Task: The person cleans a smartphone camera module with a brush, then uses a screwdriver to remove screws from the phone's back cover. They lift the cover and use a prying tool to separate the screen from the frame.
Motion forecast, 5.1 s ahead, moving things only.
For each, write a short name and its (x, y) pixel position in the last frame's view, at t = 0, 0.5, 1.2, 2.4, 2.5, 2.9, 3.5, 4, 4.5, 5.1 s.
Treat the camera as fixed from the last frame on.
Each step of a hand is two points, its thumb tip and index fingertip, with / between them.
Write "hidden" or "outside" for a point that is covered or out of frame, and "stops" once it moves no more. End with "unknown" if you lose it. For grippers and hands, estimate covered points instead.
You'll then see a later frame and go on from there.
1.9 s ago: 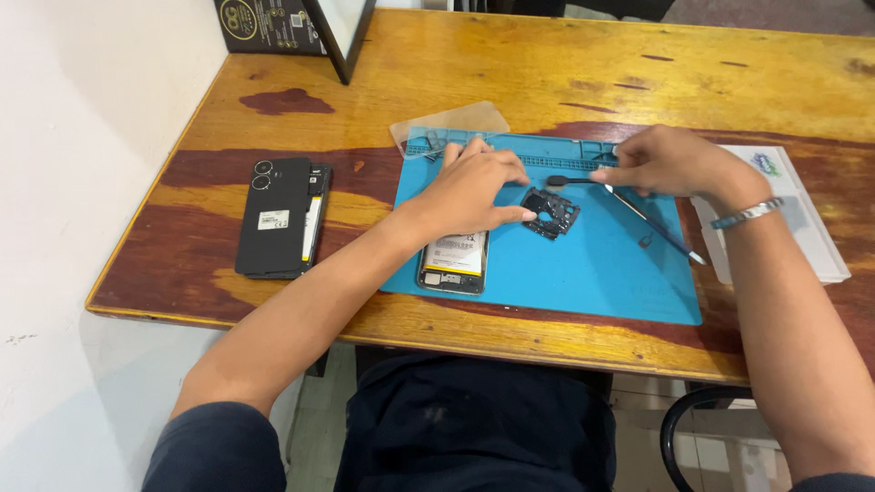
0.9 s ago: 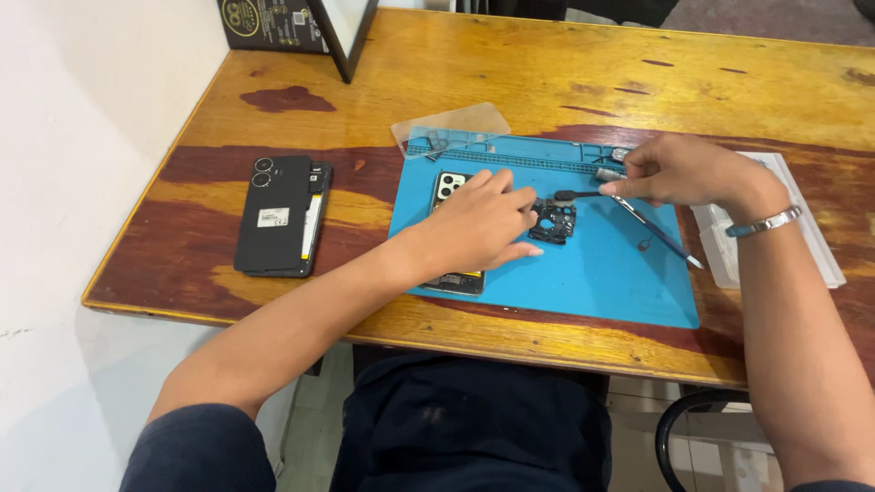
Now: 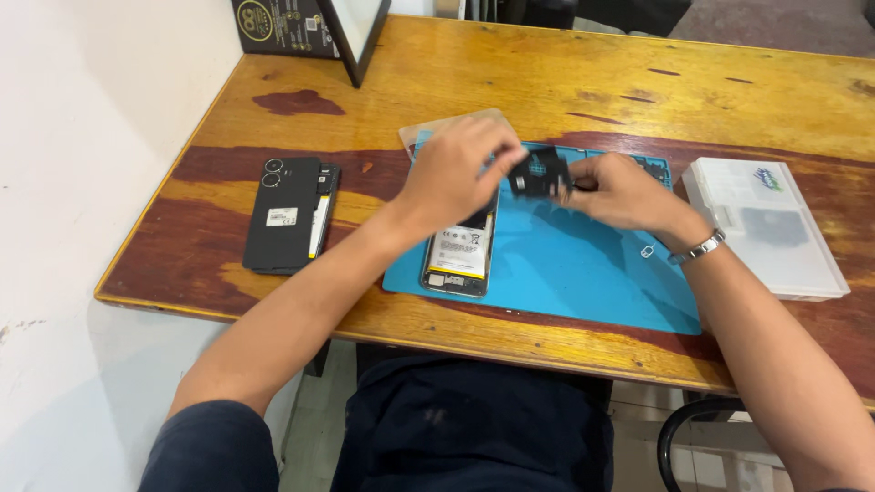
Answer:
black camera module plate: (539, 172) (392, 181) (381, 171) stops
black-handled cleaning brush: (610, 179) (557, 197) (560, 189) stops
opened smartphone with exposed battery: (461, 238) (461, 238) (463, 239) (501, 253) (501, 255) (503, 255) (499, 251) stops
gray precision screwdriver: hidden hidden (642, 188) (572, 162) (569, 162) (571, 163) (578, 180) (566, 188) stops
pale green camera lens cover: (458, 191) (458, 191) (458, 191) (458, 191) (458, 191) (550, 249) (459, 184) (450, 178) stops
left hand: (520, 158)/(508, 153) (405, 147)/(394, 163) (507, 251)/(438, 224) (524, 275)/(540, 220) (538, 275)/(552, 238) (554, 267)/(553, 241) (469, 196)/(456, 171) (506, 296)/(521, 229) (507, 290)/(517, 228) (506, 287)/(520, 225)
right hand: (552, 195)/(554, 193) (562, 197)/(577, 195) (641, 176)/(642, 169) (575, 164)/(585, 121) (570, 169)/(578, 123) (570, 169)/(576, 122) (581, 179)/(588, 135) (571, 188)/(580, 147) (576, 187)/(604, 164) (571, 206)/(584, 163)

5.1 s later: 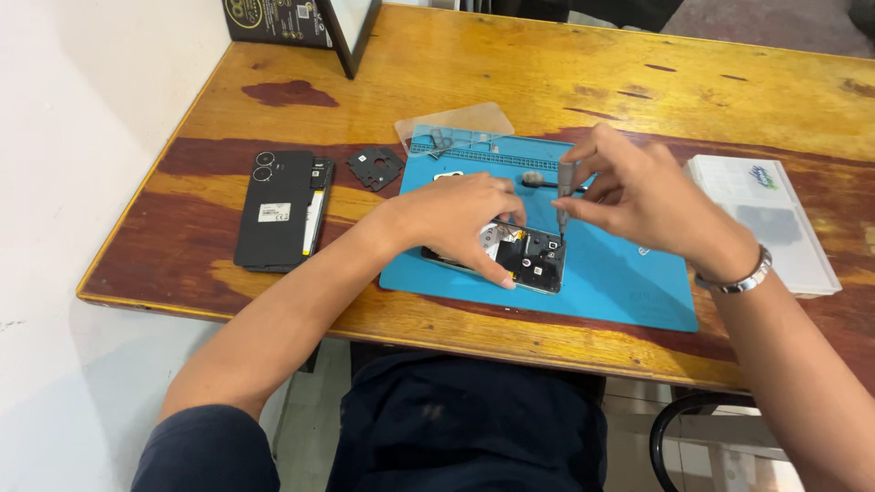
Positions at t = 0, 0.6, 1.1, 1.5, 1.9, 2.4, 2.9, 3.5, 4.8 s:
opened smartphone with exposed battery: (494, 249) (492, 236) (488, 234) stops
gray precision screwdriver: (565, 195) (582, 179) (582, 180) (582, 181) (583, 181) (570, 182) (579, 188) (571, 188) (594, 174)
left hand: (502, 288)/(515, 226) (500, 270)/(503, 214) (496, 269)/(501, 213) (497, 270)/(502, 212) (497, 269)/(502, 212) (497, 269)/(503, 211) (496, 269)/(503, 209) (496, 269)/(502, 211) (519, 255)/(515, 209)
right hand: (568, 207)/(581, 164) (584, 180)/(619, 140) (584, 183)/(619, 143) (583, 184)/(617, 144) (583, 183)/(617, 143) (564, 196)/(595, 154) (560, 192)/(606, 155) (556, 198)/(596, 153) (587, 163)/(638, 150)

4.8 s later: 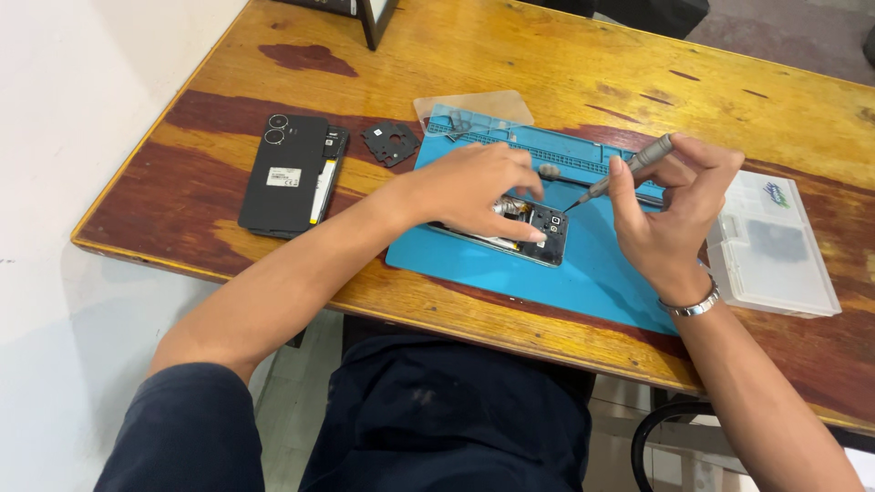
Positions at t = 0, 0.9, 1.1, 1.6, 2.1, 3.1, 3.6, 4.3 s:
gray precision screwdriver: (621, 172) (578, 176) (574, 178) (557, 174) (563, 166) (563, 167) (580, 153) (577, 186)
left hand: (533, 247)/(533, 200) (512, 163)/(508, 169) (510, 155)/(505, 162) (518, 162)/(510, 167) (528, 170)/(514, 173) (510, 187)/(524, 178) (530, 214)/(529, 197) (526, 200)/(521, 181)
right hand: (614, 160)/(671, 151) (570, 171)/(619, 151) (567, 171)/(614, 153) (548, 173)/(580, 142) (553, 164)/(590, 135) (547, 165)/(587, 129) (570, 150)/(621, 122) (566, 200)/(593, 157)

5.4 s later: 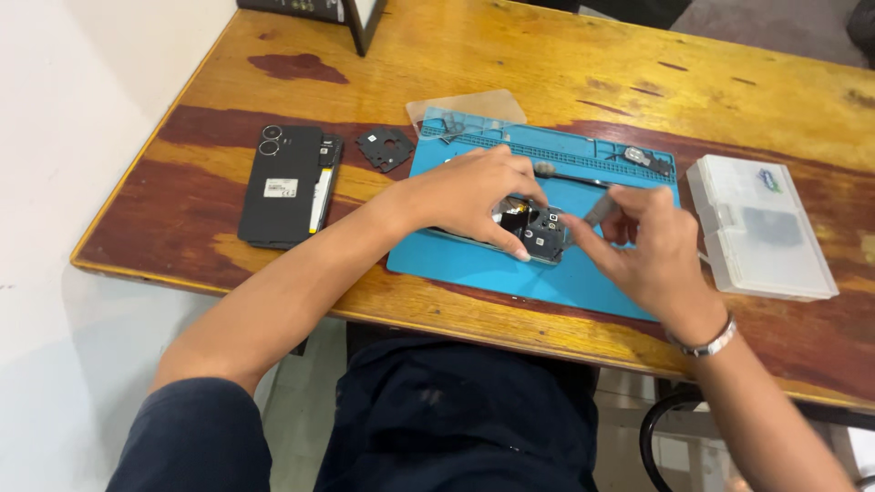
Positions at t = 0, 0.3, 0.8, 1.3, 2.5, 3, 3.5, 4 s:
gray precision screwdriver: (593, 217) (588, 225) (593, 227) (585, 227) (589, 225) (636, 199) (587, 160) (571, 172)
left hand: (517, 262)/(538, 207) (514, 266)/(537, 211) (516, 266)/(535, 210) (516, 266)/(534, 211) (518, 271)/(536, 210) (549, 242)/(541, 234) (502, 194)/(496, 186) (526, 201)/(517, 189)
right hand: (564, 218)/(615, 190) (566, 226)/(621, 193) (575, 227)/(635, 203) (569, 238)/(623, 203) (580, 224)/(627, 197) (635, 187)/(697, 181) (581, 151)/(630, 115) (562, 176)/(598, 142)

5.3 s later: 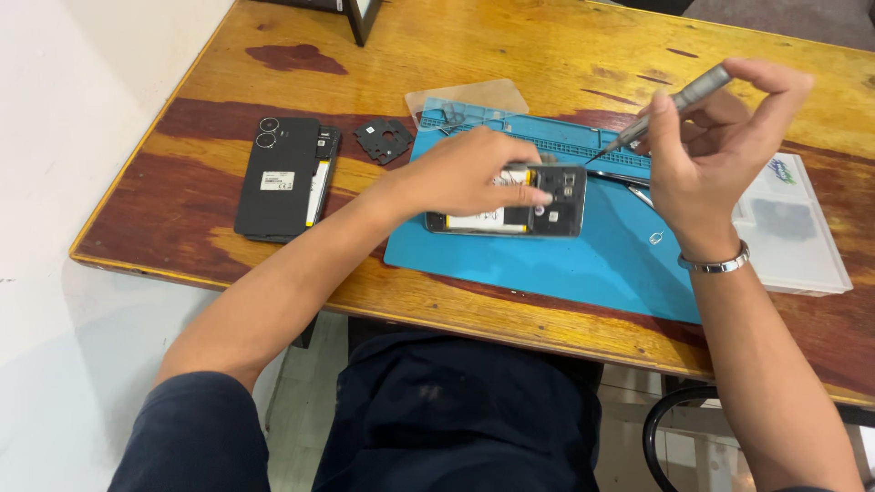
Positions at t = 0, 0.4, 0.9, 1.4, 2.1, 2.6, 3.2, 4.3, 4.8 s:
opened smartphone with exposed battery: (506, 200) (507, 187) (503, 219) (556, 231) (549, 244) (549, 244) (549, 244) (522, 217) (522, 215)
gray precision screwdriver: (660, 113) (682, 97) (553, 199) (660, 107) (625, 125) (625, 124) (647, 117) (559, 201) (554, 210)
left hand: (541, 203)/(527, 177) (519, 151)/(512, 160) (510, 181)/(512, 144) (554, 192)/(560, 152) (499, 165)/(507, 143) (491, 167)/(491, 160) (529, 322)/(579, 175) (490, 285)/(529, 155) (490, 287)/(528, 162)
right hand: (664, 100)/(723, 82) (691, 95)/(748, 74) (547, 200)/(577, 148) (667, 107)/(715, 77) (623, 112)/(674, 89) (622, 110)/(673, 85) (640, 102)/(695, 70) (551, 205)/(580, 163) (544, 215)/(572, 175)

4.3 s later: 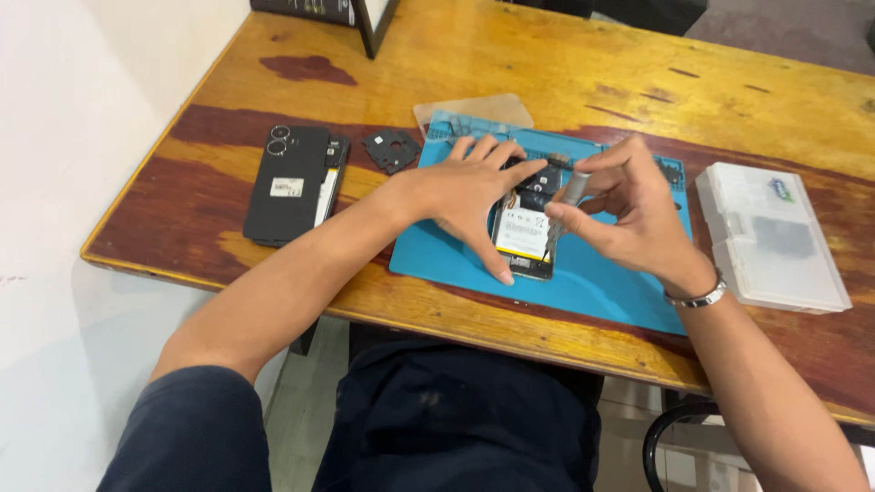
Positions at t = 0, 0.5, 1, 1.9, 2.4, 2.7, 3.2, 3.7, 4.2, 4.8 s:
gray precision screwdriver: (566, 205) (561, 214) (561, 220) (578, 234) (571, 235) (567, 229) (568, 219) (570, 224) (570, 203) (562, 211)
left hand: (495, 288)/(535, 160) (495, 289)/(534, 168) (497, 292)/(534, 170) (547, 219)/(514, 225) (544, 221)/(559, 230) (552, 176)/(566, 193) (553, 226)/(560, 204) (564, 247)/(561, 222) (508, 232)/(520, 176) (522, 278)/(517, 237)
right hand: (558, 210)/(587, 169) (551, 219)/(579, 180) (550, 225)/(580, 188) (591, 243)/(606, 230) (590, 233)/(605, 229) (585, 226)/(593, 216) (584, 223)/(601, 211) (564, 225)/(586, 208) (563, 210)/(589, 171) (557, 215)/(579, 184)

